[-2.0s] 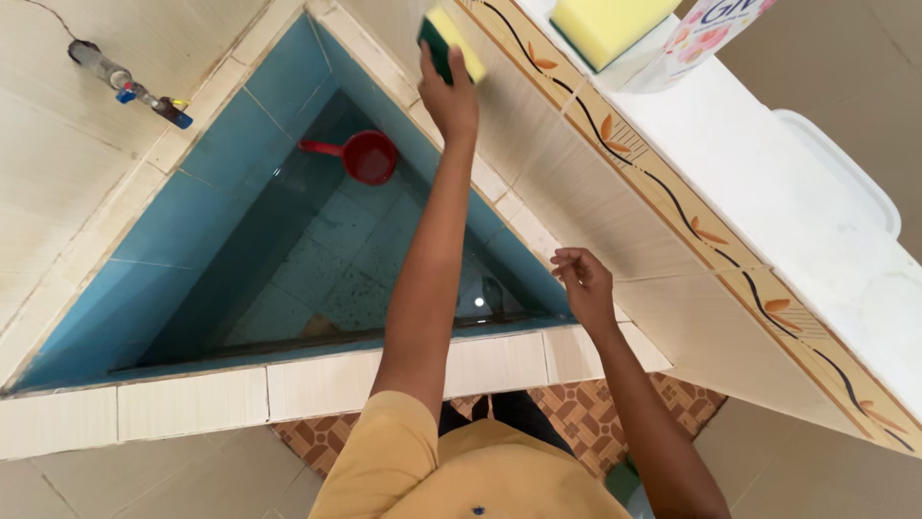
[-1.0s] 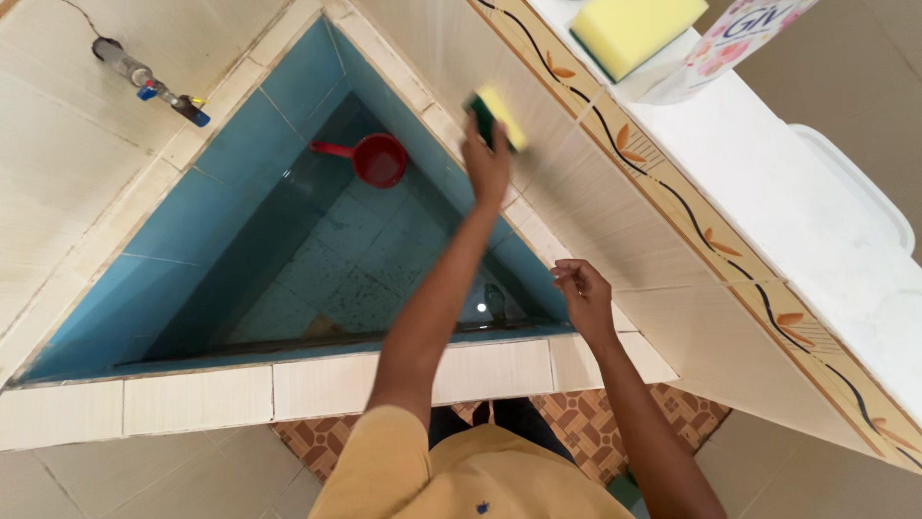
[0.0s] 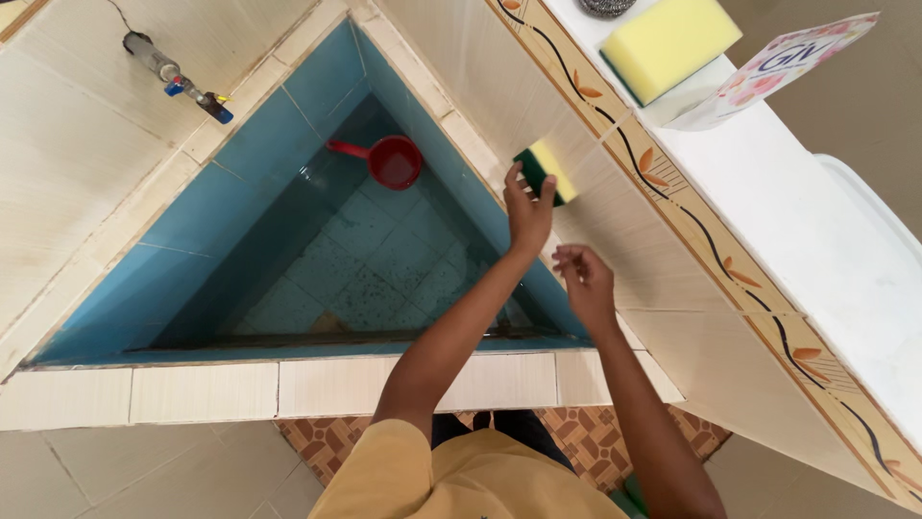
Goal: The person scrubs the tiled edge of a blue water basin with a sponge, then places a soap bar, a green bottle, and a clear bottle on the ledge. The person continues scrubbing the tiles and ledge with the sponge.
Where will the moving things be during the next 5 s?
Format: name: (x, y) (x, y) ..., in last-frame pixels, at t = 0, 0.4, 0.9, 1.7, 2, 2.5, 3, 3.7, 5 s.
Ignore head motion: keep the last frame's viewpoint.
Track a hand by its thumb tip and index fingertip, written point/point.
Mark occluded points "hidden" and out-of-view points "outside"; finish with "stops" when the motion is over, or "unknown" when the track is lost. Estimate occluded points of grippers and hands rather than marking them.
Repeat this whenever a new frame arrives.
yellow and green sponge: (546, 172) (489, 93) (523, 173) (490, 162) (514, 93) (477, 129) (516, 180) (508, 62) (563, 157)
left hand: (551, 173)/(519, 157) (498, 99)/(462, 84) (530, 176)/(499, 161) (493, 161)/(473, 158) (522, 105)/(488, 83) (481, 127)/(457, 124) (519, 176)/(497, 173) (519, 74)/(480, 47) (565, 165)/(540, 145)
right hand: (566, 260)/(559, 251) (562, 230)/(557, 217) (547, 258)/(541, 248) (546, 274)/(540, 267) (551, 273)/(544, 266) (555, 278)/(548, 271) (550, 280)/(543, 273) (554, 293)/(547, 284) (538, 305)/(530, 293)

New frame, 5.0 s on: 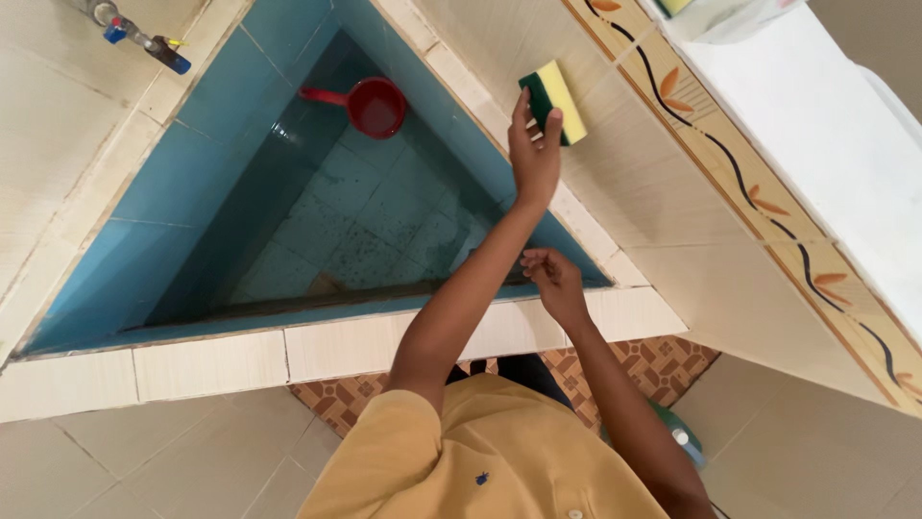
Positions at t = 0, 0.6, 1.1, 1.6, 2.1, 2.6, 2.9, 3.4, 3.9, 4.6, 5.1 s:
yellow and green sponge: (553, 104) (504, 306) (409, 436) outside outside outside outside outside outside (167, 510) (81, 501)
left hand: (556, 114)/(526, 92) (472, 303)/(502, 298) (383, 455)/(403, 434) outside outside outside outside outside outside outside outside
right hand: (536, 267)/(527, 256) (547, 313)/(519, 305) (425, 415)/(409, 416) outside/(306, 508) outside outside outside outside outside (158, 507)/(169, 495) (90, 511)/(72, 490)

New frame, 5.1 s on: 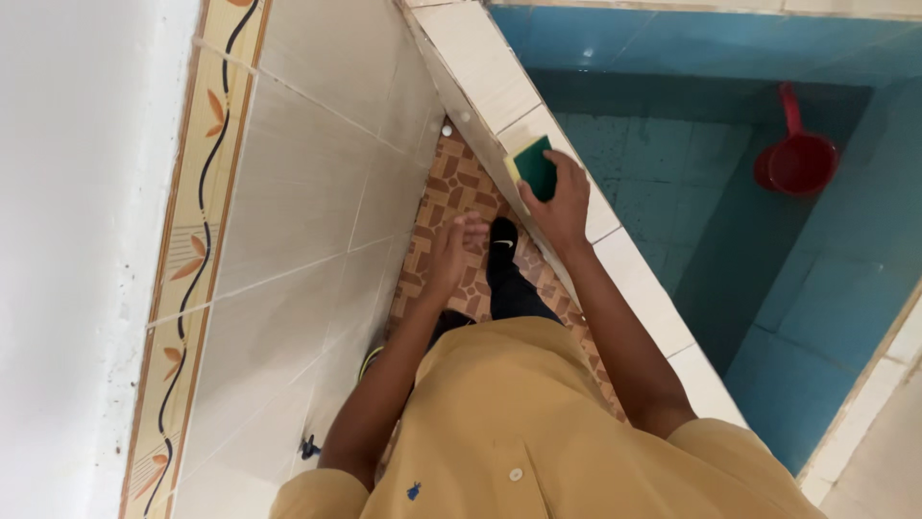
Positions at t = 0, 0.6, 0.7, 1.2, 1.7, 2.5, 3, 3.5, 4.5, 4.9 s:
yellow and green sponge: (534, 169) (528, 105) (528, 107) (486, 16) outside outside outside (461, 20) (489, 59) outside
left hand: (455, 217)/(477, 214) (431, 149)/(451, 146) (436, 138)/(452, 129) (426, 110)/(434, 97) (420, 103)/(422, 85) (420, 101)/(419, 81) (419, 102)/(420, 81) (422, 107)/(423, 89) (429, 122)/(431, 104) (426, 123)/(430, 106)
right hand: (522, 183)/(547, 153) (520, 133)/(531, 98) (520, 137)/(530, 100) (480, 51)/(482, 8) (472, 28)/outside outside outside (480, 46)/(450, 13) (504, 83)/(476, 55) outside

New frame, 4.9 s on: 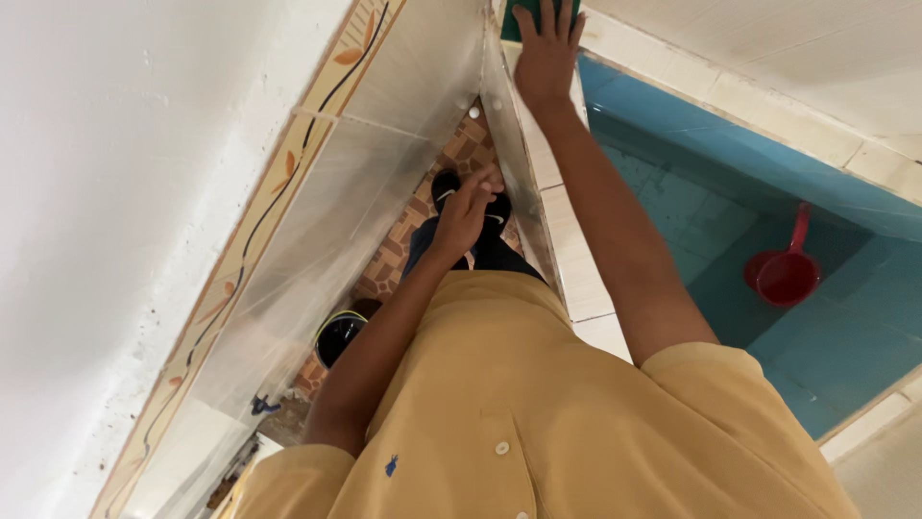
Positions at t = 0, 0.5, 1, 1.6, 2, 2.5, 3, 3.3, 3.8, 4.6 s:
yellow and green sponge: (533, 19) (582, 59) (677, 104) (614, 82) (752, 135) (592, 86) (733, 127) (602, 71) (762, 128) (774, 141)
left hand: (484, 186)/(490, 168) (483, 183)/(491, 164) (504, 175)/(516, 158) (505, 169)/(514, 152) (546, 176)/(556, 160) (535, 172)/(544, 159) (533, 177)/(545, 163) (527, 173)/(538, 159) (552, 174)/(564, 160) (577, 184)/(587, 172)
right hand: (529, 47)/(519, 9) (549, 78)/(564, 53) (637, 95)/(661, 91) (576, 95)/(596, 82) (713, 131)/(740, 123) (556, 108)/(574, 92) (695, 121)/(717, 114) (561, 83)/(579, 69) (721, 134)/(747, 121) (734, 146)/(761, 134)

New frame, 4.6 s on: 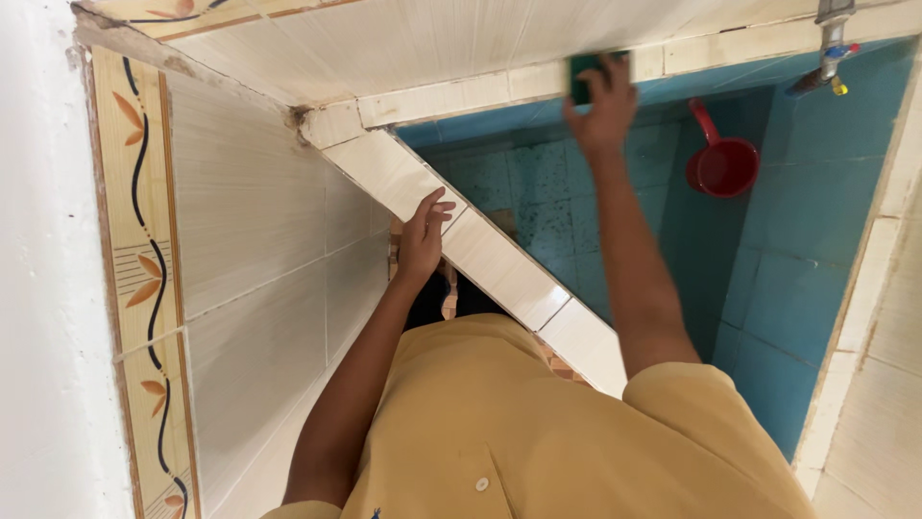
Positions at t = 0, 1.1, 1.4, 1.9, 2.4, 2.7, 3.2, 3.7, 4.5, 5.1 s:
yellow and green sponge: (599, 76) (581, 97) (613, 90) (541, 102) (673, 76) (482, 119) (607, 93) (422, 114) (409, 105) (551, 92)
left hand: (437, 209)/(444, 192) (455, 205)/(461, 186) (459, 206)/(467, 187) (454, 207)/(463, 189) (445, 206)/(452, 188) (443, 205)/(447, 185) (421, 214)/(425, 194) (393, 222)/(398, 201) (380, 229)/(385, 209) (380, 238)/(386, 215)
right hand: (571, 98)/(584, 77) (551, 118)/(566, 98) (584, 113)/(598, 95) (515, 134)/(524, 114) (640, 94)/(657, 73) (463, 141)/(472, 123) (573, 103)/(593, 88) (400, 143)/(405, 123) (374, 126)/(384, 109) (517, 108)/(530, 95)

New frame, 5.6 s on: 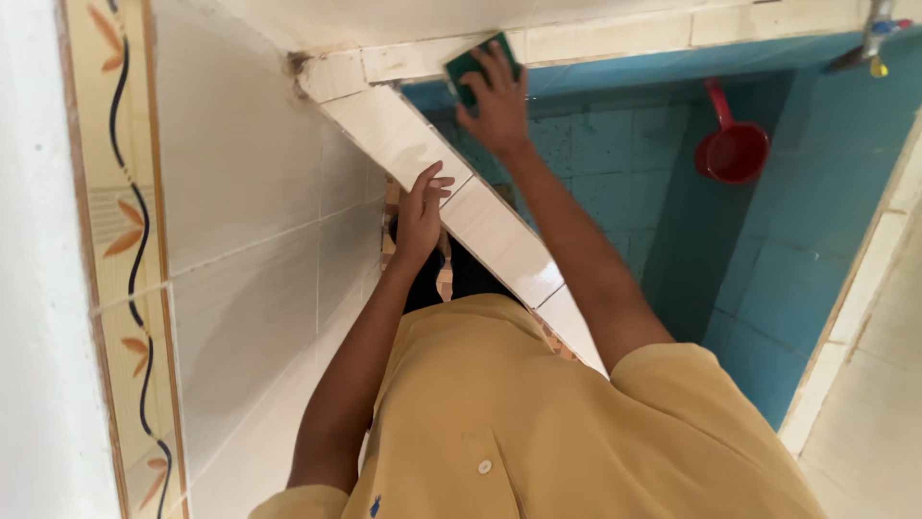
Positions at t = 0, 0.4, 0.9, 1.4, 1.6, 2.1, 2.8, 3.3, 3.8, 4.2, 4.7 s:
yellow and green sponge: (480, 69) (685, 36) (636, 44) (635, 38) (596, 59) (685, 33) (572, 58) (489, 67) (406, 74) (459, 233) (455, 215)
left hand: (434, 186)/(442, 166) (439, 192)/(450, 172) (464, 191)/(476, 171) (464, 197)/(476, 175) (473, 195)/(485, 175) (449, 200)/(460, 179) (384, 206)/(393, 184) (352, 209)/(359, 190) (345, 218)/(354, 201) (378, 254)/(387, 235) (393, 272)/(403, 250)
right hand: (464, 104)/(470, 83) (647, 54)/(665, 40) (607, 74)/(624, 56) (601, 68)/(619, 51) (571, 87)/(584, 72) (648, 45)/(667, 32) (538, 76)/(552, 59) (454, 79)/(470, 68) (383, 107)/(390, 90) (444, 268)/(450, 253) (440, 249)/(443, 234)

